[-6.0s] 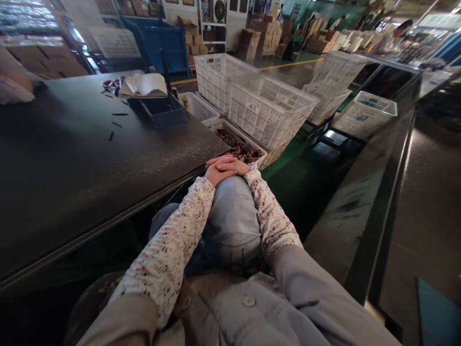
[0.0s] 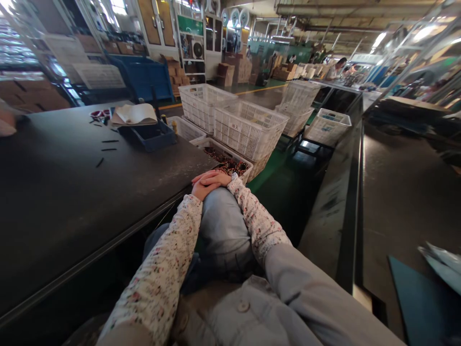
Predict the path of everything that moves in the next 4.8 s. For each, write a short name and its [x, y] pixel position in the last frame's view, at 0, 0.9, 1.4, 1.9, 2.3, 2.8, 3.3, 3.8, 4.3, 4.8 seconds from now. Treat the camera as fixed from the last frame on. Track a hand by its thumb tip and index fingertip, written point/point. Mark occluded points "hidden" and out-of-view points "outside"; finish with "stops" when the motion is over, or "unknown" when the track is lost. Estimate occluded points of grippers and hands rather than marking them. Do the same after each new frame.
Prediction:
left hand: [218, 184]/[216, 174] [227, 184]/[226, 174] [223, 182]/[222, 174] stops
right hand: [201, 182]/[197, 184] [211, 182]/[203, 181] [207, 182]/[203, 182] [208, 183]/[201, 183] [207, 182]/[199, 182] [207, 182]/[198, 181] [206, 183]/[197, 183] [209, 182]/[201, 183] [210, 179]/[204, 184] [211, 177]/[210, 187]

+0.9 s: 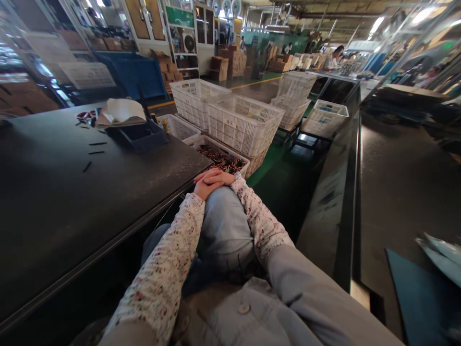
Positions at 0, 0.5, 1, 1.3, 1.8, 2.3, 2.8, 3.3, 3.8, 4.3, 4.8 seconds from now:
right hand: [205, 182]/[196, 181] [200, 183]/[196, 183] [202, 183]/[195, 183] [201, 182]/[193, 182] [200, 182]/[191, 182] [200, 183]/[191, 183] [203, 182]/[194, 184] [203, 179]/[197, 184] [204, 177]/[204, 188] [201, 180]/[196, 184] [200, 180]/[193, 180]

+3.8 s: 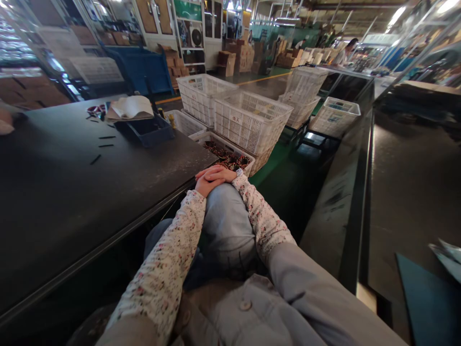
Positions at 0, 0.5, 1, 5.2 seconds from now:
right hand: [209, 173]/[209, 183] [207, 176]/[202, 180] [206, 176]/[198, 176] unknown

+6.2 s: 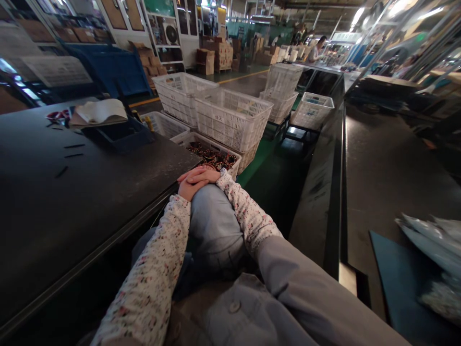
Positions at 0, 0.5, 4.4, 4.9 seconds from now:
right hand: [188, 174]/[193, 185] [187, 176]/[181, 180] stops

